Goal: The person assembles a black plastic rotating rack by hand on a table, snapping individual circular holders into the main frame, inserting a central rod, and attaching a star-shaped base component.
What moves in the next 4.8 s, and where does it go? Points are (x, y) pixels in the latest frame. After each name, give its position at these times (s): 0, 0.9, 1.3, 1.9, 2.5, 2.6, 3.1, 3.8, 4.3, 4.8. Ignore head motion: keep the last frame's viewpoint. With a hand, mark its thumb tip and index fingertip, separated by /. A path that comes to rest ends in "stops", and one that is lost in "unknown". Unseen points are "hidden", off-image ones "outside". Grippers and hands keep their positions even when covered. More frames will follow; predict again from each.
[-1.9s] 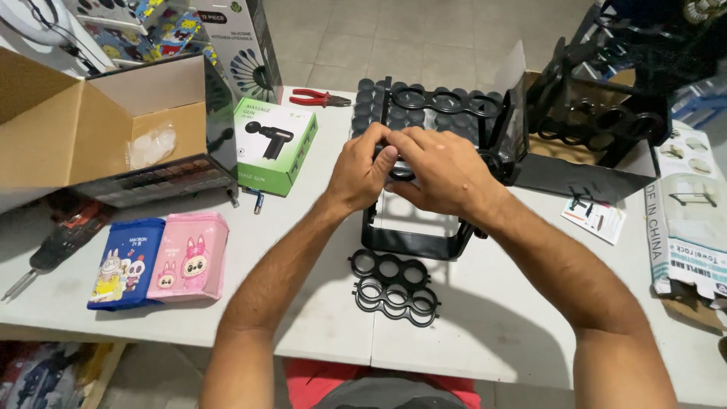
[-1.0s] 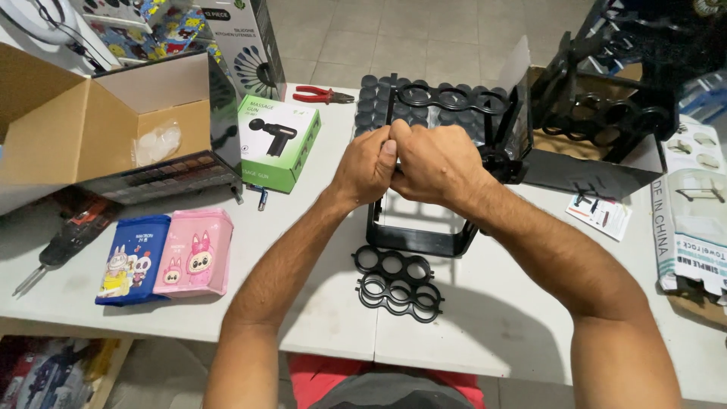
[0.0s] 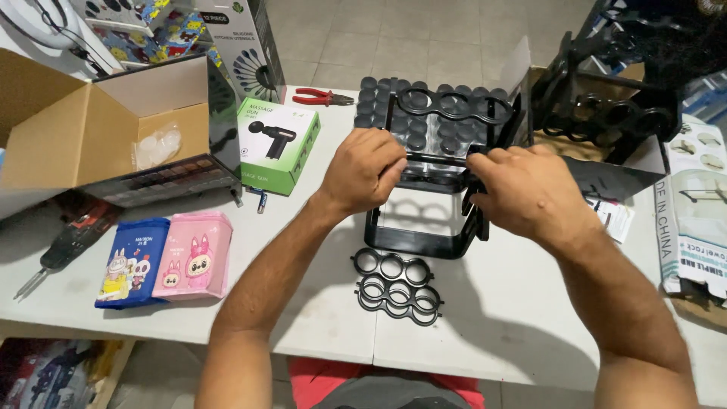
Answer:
black plastic rotating rack frame: (434, 173) (414, 170) (417, 172) (417, 174) (416, 174) (416, 174) (414, 175) (414, 180) (422, 169) (430, 163)
black three-ring holder: (432, 174) hidden hidden (441, 208) (389, 284) (389, 289) (396, 299) (380, 260) stops
black three-ring holder: (453, 105) (453, 105) (453, 105) (453, 105) (453, 105) (453, 105) (453, 105) (453, 105) (416, 121) (417, 122)
left hand: (406, 160)/(401, 163) (479, 198)/(463, 183) (468, 208)/(456, 201) (491, 211)/(490, 198) (402, 301)/(408, 288) (402, 295)/(408, 283) (419, 296)/(421, 284) (376, 124)/(374, 90) (388, 125)/(388, 113) (398, 140)/(390, 127)
right hand: (474, 201)/(477, 172) (465, 206)/(478, 166) (466, 210)/(477, 184) (462, 227)/(482, 198) (465, 227)/(462, 190) (465, 228)/(462, 190) (470, 234)/(464, 190) (454, 170)/(460, 151) (402, 164)/(389, 100) (394, 154)/(396, 128)

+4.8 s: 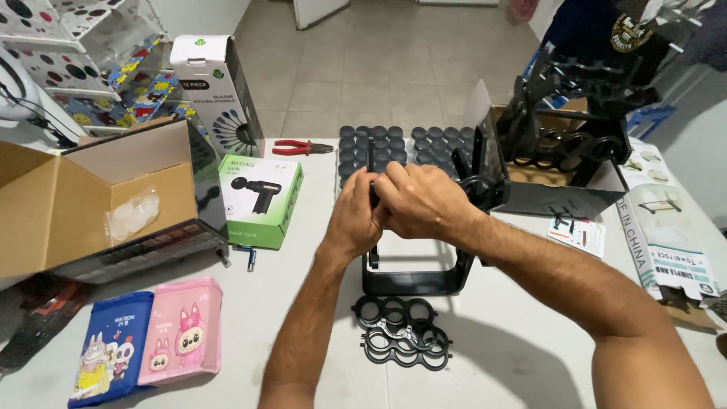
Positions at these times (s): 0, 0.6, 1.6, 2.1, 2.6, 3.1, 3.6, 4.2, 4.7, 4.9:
black plastic rotating rack frame: (425, 216) (423, 219) (378, 216) (356, 222) (358, 218) (364, 217) (367, 220) (400, 218) stops
stack of black three-ring holders: (401, 333) (401, 333) (401, 333) (401, 333) (401, 333) (401, 333) (401, 333) (379, 339) (400, 324) (400, 324)
black three-ring holder: (423, 193) (423, 201) (394, 200) (380, 218) (382, 217) (387, 210) (285, 337) (354, 317) hidden hidden
left hand: (392, 198)/(382, 185) (387, 200)/(385, 189) (413, 215)/(435, 181) (378, 240)/(395, 204) (379, 235)/(392, 210) (391, 219)/(396, 203) (320, 336)/(297, 317) (391, 351)/(391, 300) (406, 365)/(411, 297) (402, 361)/(415, 301)
right hand: (387, 209)/(388, 186) (394, 206)/(403, 205) (428, 215)/(440, 196) (404, 225)/(407, 208) (409, 229)/(413, 225) (403, 216)/(412, 212) (396, 223)/(419, 199) (499, 299)/(504, 286) (416, 373)/(433, 313) (415, 354)/(434, 305)

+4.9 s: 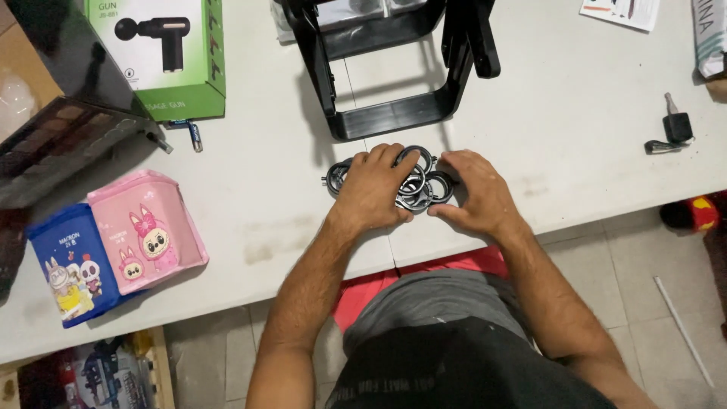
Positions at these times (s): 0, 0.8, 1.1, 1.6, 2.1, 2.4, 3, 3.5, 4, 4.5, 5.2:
stack of black three-ring holders: (403, 182) (406, 182) (406, 178) (399, 173) (408, 153) (411, 154) (406, 157) (394, 158) (398, 170) (400, 169) (450, 195)
left hand: (411, 222)/(418, 155) (410, 207)/(425, 150) (416, 205)/(418, 152) (407, 201)/(420, 150) (423, 174)/(416, 127) (429, 175)/(460, 106) (408, 203)/(397, 132) (366, 182)/(357, 151) (366, 187)/(374, 162) (363, 179)/(371, 167) (415, 226)/(419, 204)
right hand: (424, 213)/(441, 154) (433, 196)/(452, 150) (436, 188)/(451, 150) (438, 181)/(440, 134) (421, 174)/(424, 123) (418, 166)/(424, 129) (432, 156)/(422, 129) (431, 161)/(427, 121) (431, 164)/(420, 133) (421, 188)/(412, 140) (438, 221)/(435, 185)

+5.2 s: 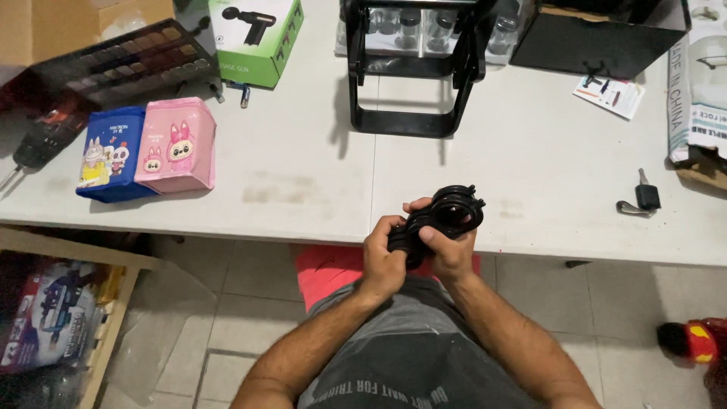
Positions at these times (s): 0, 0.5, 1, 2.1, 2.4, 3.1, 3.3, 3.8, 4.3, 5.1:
stack of black three-ring holders: (435, 225) (425, 222) (459, 212) (460, 221) (462, 219) (460, 223) (461, 222) (458, 221) (445, 205) (434, 183)
open black cardboard box: (102, 40) (102, 40) (80, 31) (112, 123) (105, 131) (157, 130) stops
thin tan rubber band: hidden hidden hidden hidden hidden hidden hidden hidden (410, 194) (400, 181)
left hand: (399, 245)/(407, 226) (420, 252)/(414, 223) (209, 25)/(165, 17) (212, 214)/(189, 207) (201, 166)/(191, 171) (173, 121)/(176, 116) (181, 117)/(179, 118) (157, 57)/(174, 50) (402, 195)/(408, 187) (393, 177)/(401, 173)
right hand: (416, 232)/(422, 205) (407, 228)/(407, 207) (455, 204)/(451, 190) (461, 215)/(457, 196) (462, 212)/(457, 193) (460, 218)/(452, 199) (460, 216)/(455, 196) (458, 219)/(452, 201) (428, 210)/(429, 184) (423, 190)/(418, 175)

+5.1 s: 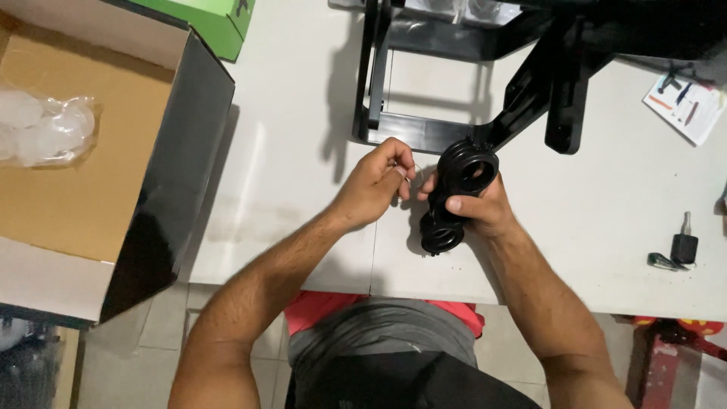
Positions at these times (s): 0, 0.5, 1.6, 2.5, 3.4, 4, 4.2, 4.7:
stack of black three-ring holders: (457, 197) (456, 204) (462, 190) (434, 166) (443, 199) (435, 197) (422, 202) (430, 237)
thin tan rubber band: (409, 178) (418, 176) hidden hidden hidden hidden hidden (473, 223)
left hand: (400, 171)/(413, 169) (402, 173)/(416, 163) (428, 185)/(430, 160) (441, 207)/(423, 165) (434, 215)/(422, 182) (426, 216)/(417, 179) (431, 235)/(427, 193) (424, 277)/(445, 253)
right hand: (441, 207)/(435, 178) (445, 227)/(434, 186) (448, 192)/(446, 171) (471, 215)/(468, 142) (402, 226)/(461, 162) (410, 204)/(459, 170) (457, 224)/(468, 178) (514, 245)/(483, 248)

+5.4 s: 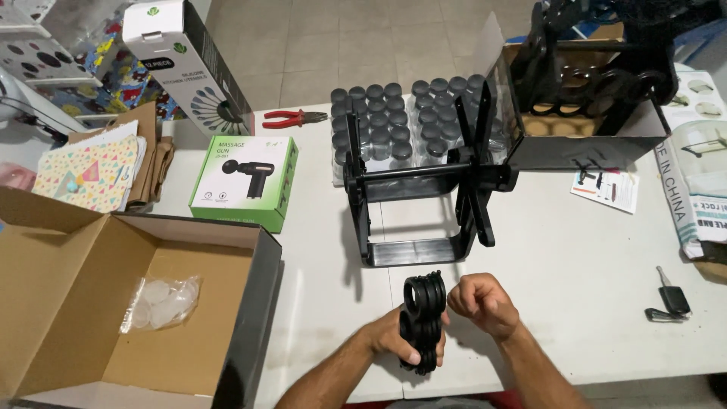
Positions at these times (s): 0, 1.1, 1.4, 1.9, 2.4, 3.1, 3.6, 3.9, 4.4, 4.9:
stack of black three-ring holders: (423, 320) (417, 322) (430, 332) (418, 303) (404, 294) (426, 306) (428, 302) (428, 298) (312, 283) (299, 196)
thin tan rubber band: (450, 295) (498, 306) (439, 330) (417, 317) (409, 305) (430, 307) (422, 316) (416, 309) hidden hidden
left hand: (418, 360)/(447, 324) (416, 368)/(430, 349) (424, 361)/(430, 330) (429, 346)/(431, 318) (431, 335)/(429, 286) (420, 310)/(414, 289) (432, 327)/(423, 299) (430, 331)/(420, 293) (331, 290)/(307, 274) (302, 210)/(281, 202)
right hand: (489, 301)/(474, 312) (521, 354)/(465, 291) (435, 379)/(416, 308) (462, 339)/(451, 342) (496, 332)/(468, 328) (412, 324)/(422, 281) (404, 323)/(416, 273) (414, 324)/(431, 264) (425, 321)/(424, 294) (421, 315)/(423, 295)

